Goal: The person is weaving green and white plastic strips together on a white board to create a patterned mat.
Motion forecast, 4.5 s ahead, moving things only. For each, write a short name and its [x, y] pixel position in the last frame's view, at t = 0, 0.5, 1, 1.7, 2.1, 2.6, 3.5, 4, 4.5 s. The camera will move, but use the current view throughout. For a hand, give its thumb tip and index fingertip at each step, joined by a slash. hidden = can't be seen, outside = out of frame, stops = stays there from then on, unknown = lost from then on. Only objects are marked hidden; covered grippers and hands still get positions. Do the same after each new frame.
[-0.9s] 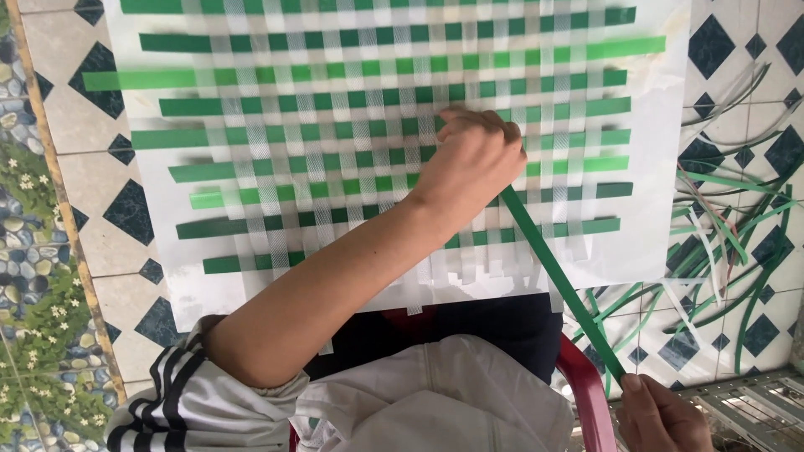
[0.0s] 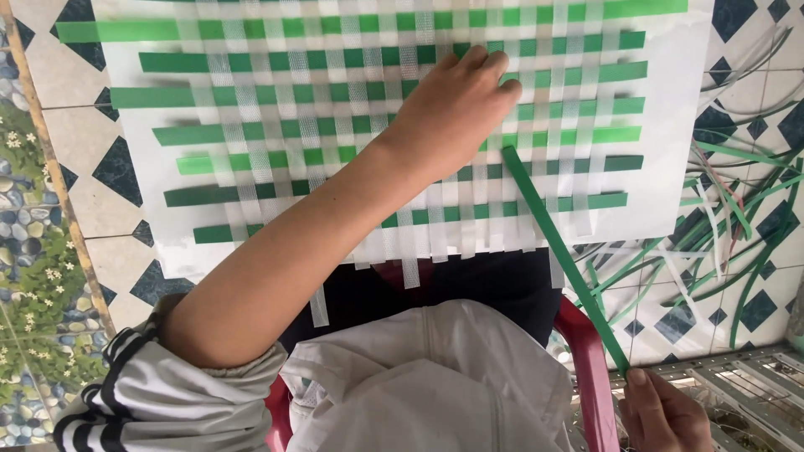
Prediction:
long green plastic strip: [578, 281] [580, 283] [576, 298] [557, 294] [543, 293] [535, 284] [537, 275] [540, 291] [533, 290]
left hand: [465, 107]/[500, 97] [496, 134]/[494, 112] [500, 160]/[494, 110] [505, 126]/[507, 104] [503, 130]/[502, 108] [499, 122]/[503, 101] [491, 119]/[501, 100] [493, 122]/[503, 101] [492, 113]/[505, 90]
right hand: [634, 371]/[633, 415] [628, 364]/[647, 420] [626, 372]/[638, 422] [573, 339]/[571, 374] [549, 304]/[540, 348] [539, 287]/[537, 329] [537, 275]/[540, 321] [541, 296]/[546, 346] [537, 295]/[539, 344]

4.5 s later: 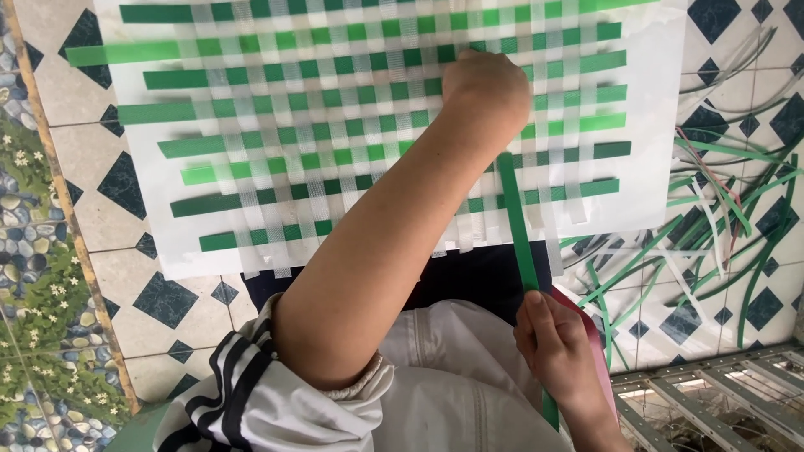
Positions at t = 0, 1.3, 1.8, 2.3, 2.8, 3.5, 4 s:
long green plastic strip: [530, 284] [548, 298] [542, 275] [550, 269] [548, 262] [533, 246] [506, 239]
left hand: [483, 114]/[496, 92] [472, 124]/[488, 106] [476, 123]/[487, 129] [481, 121]/[493, 127] [489, 115]/[499, 141] [487, 123]/[492, 141] [485, 144]/[487, 113]
right hand: [534, 288]/[539, 338] [551, 312]/[545, 347] [543, 280]/[547, 324] [548, 267]/[565, 305] [551, 261]/[529, 284] [532, 241]/[513, 269] [510, 244]/[492, 272]

